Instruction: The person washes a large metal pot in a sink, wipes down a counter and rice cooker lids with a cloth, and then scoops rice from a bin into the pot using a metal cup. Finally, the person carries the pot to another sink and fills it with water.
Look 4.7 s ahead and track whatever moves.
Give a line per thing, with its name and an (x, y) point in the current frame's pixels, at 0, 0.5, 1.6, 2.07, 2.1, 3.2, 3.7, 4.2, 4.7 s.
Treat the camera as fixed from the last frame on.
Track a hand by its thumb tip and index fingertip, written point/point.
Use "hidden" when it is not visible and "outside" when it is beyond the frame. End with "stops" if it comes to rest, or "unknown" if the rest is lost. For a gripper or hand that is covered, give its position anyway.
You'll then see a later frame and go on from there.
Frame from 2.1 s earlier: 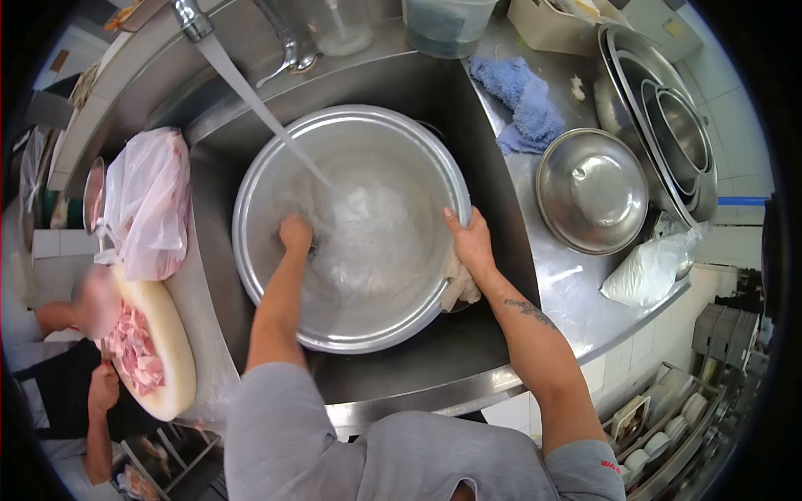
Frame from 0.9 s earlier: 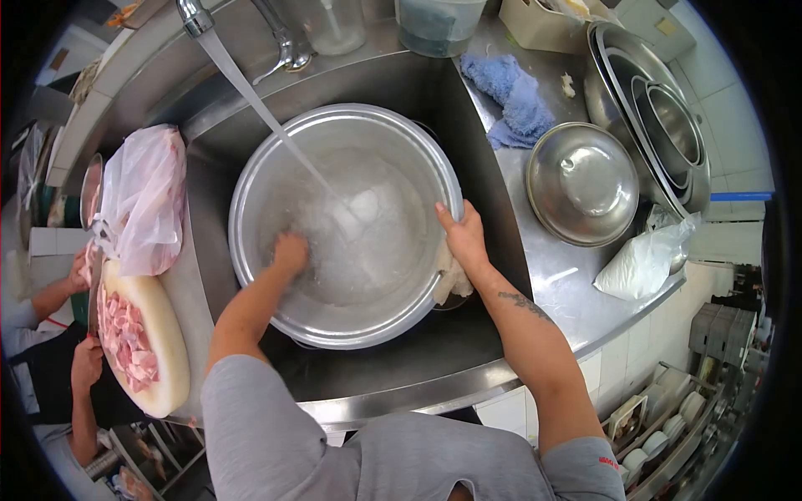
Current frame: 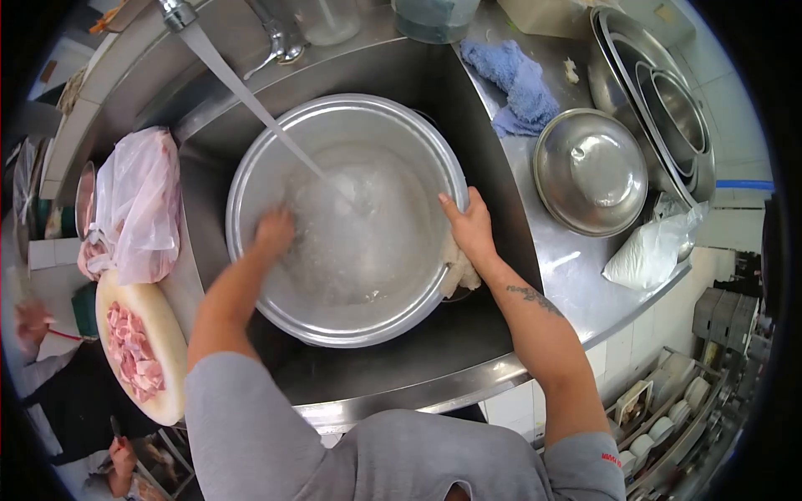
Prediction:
dark scouring pad: (283, 213) (308, 258) (431, 209) (372, 160) (354, 157) (282, 148) (423, 222) (305, 266) (396, 101)
left hand: (287, 227)/(286, 216) (311, 278)/(315, 265) (431, 211)/(428, 204) (366, 175)/(367, 168) (352, 171)/(353, 164) (266, 178)/(269, 167) (420, 240)/(427, 227) (316, 274)/(310, 271) (394, 128)/(399, 102)
right hand: (443, 197)/(456, 199) (446, 195)/(458, 197) (464, 188)/(462, 195) (470, 188)/(459, 196) (469, 189)/(458, 196) (456, 187)/(457, 205) (459, 189)/(461, 212) (459, 190)/(459, 210) (468, 185)/(458, 190)

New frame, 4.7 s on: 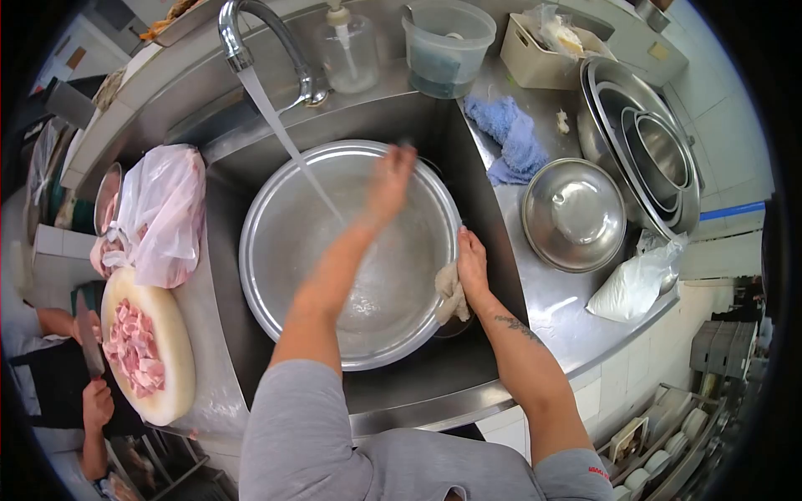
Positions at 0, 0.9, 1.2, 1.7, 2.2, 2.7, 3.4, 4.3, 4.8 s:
beige cloth: (450, 293) (368, 235) (380, 239) (368, 244) (368, 233) (409, 248) (362, 246) (361, 205) (365, 263)
dark scouring pad: (405, 148) (436, 31) stops
left hand: (402, 173)/(408, 151) (389, 142)/(379, 135) (367, 246)/(357, 235) (334, 237)/(328, 233) (332, 238)/(321, 227) (401, 250)/(395, 243) (339, 232)/(326, 222) (353, 212)/(354, 205) (353, 228)/(351, 218)
right hand: (464, 228)/(455, 232) (393, 183)/(391, 187) (405, 229)/(403, 239) (385, 243)/(385, 246) (388, 239)/(397, 229) (386, 229)/(376, 227) (380, 231)/(385, 232) (373, 202)/(361, 204) (375, 244)/(375, 231)

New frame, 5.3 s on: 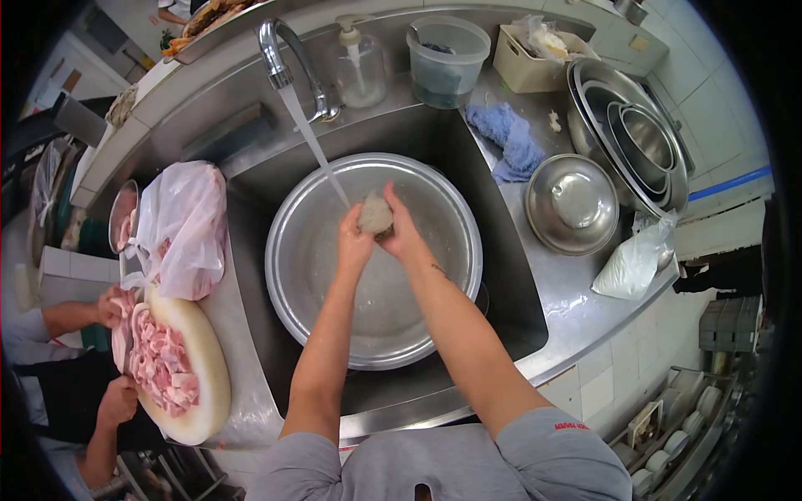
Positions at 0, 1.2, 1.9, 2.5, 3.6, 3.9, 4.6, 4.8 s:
large metal pot: (373, 262) (373, 262) (373, 262) (391, 260) (391, 263) (377, 263) stops
beige cloth: (375, 214) (402, 265) (445, 290) (491, 317) (522, 342) (494, 333) (486, 325) (479, 323)
left hand: (373, 228)/(364, 198) (420, 285)/(423, 276) (451, 274)/(440, 269) (316, 269)/(303, 260) (305, 264)/(289, 254) (296, 247)/(279, 232) (373, 210)/(376, 199) (354, 314)/(343, 303)
right hand: (387, 185)/(370, 194) (378, 248)/(369, 245) (447, 221)/(437, 246) (469, 270)/(464, 263) (485, 303)/(485, 301) (467, 306)/(470, 310) (465, 297)/(465, 285) (463, 295)/(465, 284)

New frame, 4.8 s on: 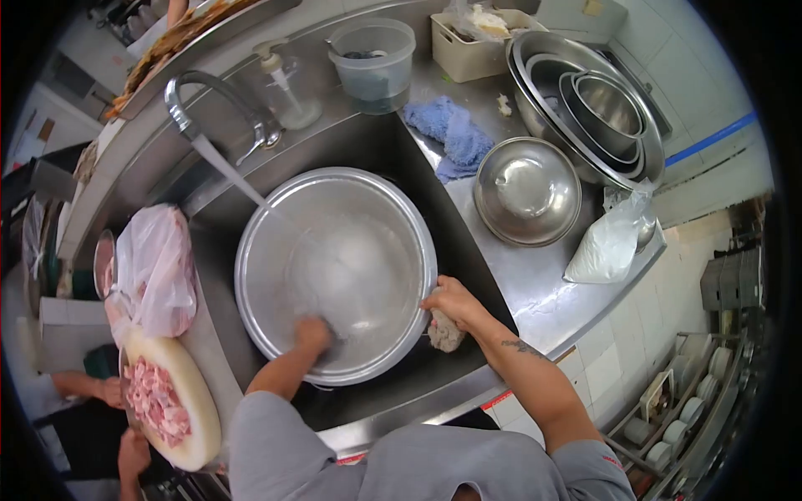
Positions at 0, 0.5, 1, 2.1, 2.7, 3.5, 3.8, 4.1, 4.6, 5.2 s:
large metal pot: (336, 276) (340, 291) (336, 291) (413, 230) (637, 344) (611, 353) (626, 355) (628, 356) (627, 358) (613, 348)
beige cloth: (444, 329) (456, 318) (453, 319) outside hidden hidden hidden hidden hidden hidden
white plastic basket: (262, 267) (262, 267) (262, 267) (262, 267) (316, 283) (276, 239) (306, 267) (312, 272) (308, 270) (308, 266)
left hand: (331, 331)/(319, 321) (285, 269)/(291, 276) (247, 237)/(230, 218) (345, 212)/(337, 185) (374, 318)/(372, 298) (306, 285)/(306, 280) (357, 277)/(350, 270) (365, 284)/(354, 274) (360, 287)/(355, 279) (371, 298)/(373, 300)
right hand: (422, 304)/(426, 291) (432, 289)/(438, 282) (427, 291)/(428, 279) outside unknown

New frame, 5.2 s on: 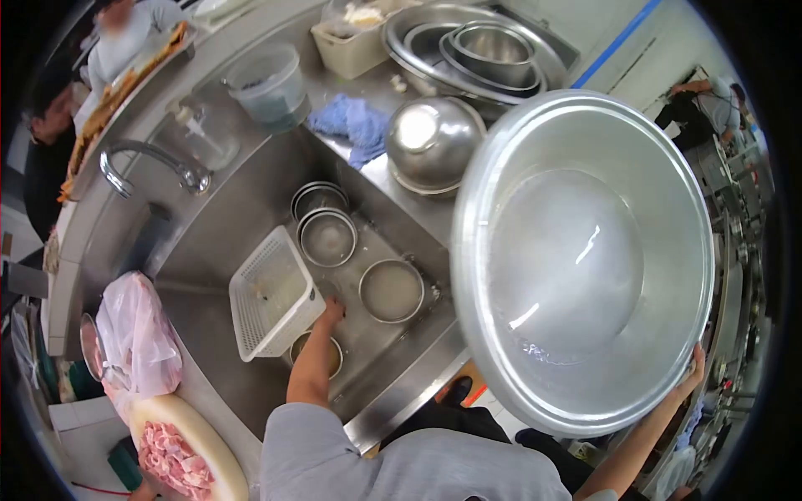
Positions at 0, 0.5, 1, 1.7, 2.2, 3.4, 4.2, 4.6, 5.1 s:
large metal pot: (584, 263) (673, 273) (692, 223) (668, 198) (664, 176) hidden (657, 185) (661, 170) (661, 163)
beige cloth: hidden (751, 352) (737, 287) (697, 229) (689, 204) hidden hidden (680, 180) (680, 173)
white plastic basket: (274, 294) (311, 296) (311, 296) (311, 296) (311, 296) hidden hidden hidden hidden
left hand: (341, 304)/(343, 305) (351, 318)/(349, 317) outside outside outside (472, 40)/(478, 42) (479, 36)/(483, 41) stops

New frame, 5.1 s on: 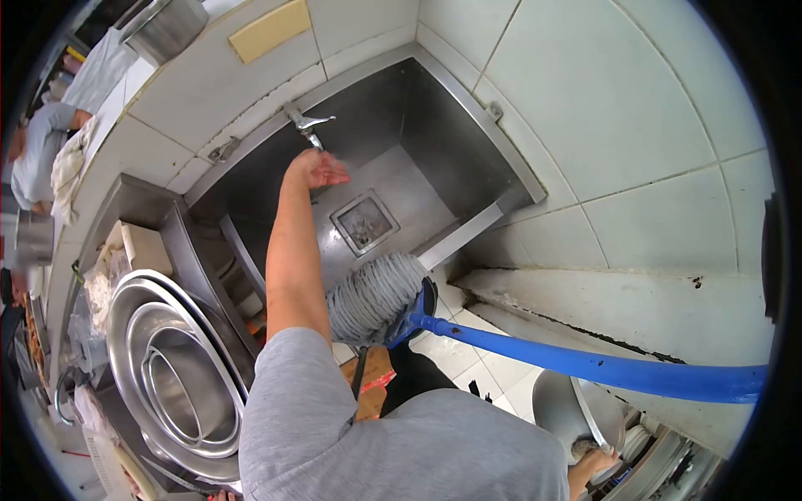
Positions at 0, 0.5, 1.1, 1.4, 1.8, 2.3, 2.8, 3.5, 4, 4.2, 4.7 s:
large metal pot: (576, 413) (574, 415) (596, 438) (611, 440) (637, 415) (678, 373) (708, 303) (721, 217) (711, 176) (701, 171) (690, 162)
beige cloth: (583, 447) (579, 451) (586, 474) (601, 477) (634, 443) (676, 395) (711, 322) (723, 230) (718, 189) (714, 185) (712, 136)
left hand: (333, 158)/(342, 166) (325, 155)/(318, 160) (414, 244)/(408, 247) (374, 337)/(370, 343) (560, 354)/(555, 351) (626, 294)/(623, 288) (651, 258)/(646, 255) (715, 223)/(716, 216) (712, 186)/(710, 182) (703, 170)/(700, 165) (692, 161)/(689, 158)
right hand: (621, 447)/(614, 445) (615, 450)/(609, 448) (605, 475)/(607, 466) (616, 476)/(617, 467) (645, 443)/(645, 437) (686, 393)/(685, 391) (719, 320)/(717, 316) (726, 224)/(725, 224) (721, 179)/(719, 181) (716, 178)/(713, 179) (714, 131)/(712, 129)

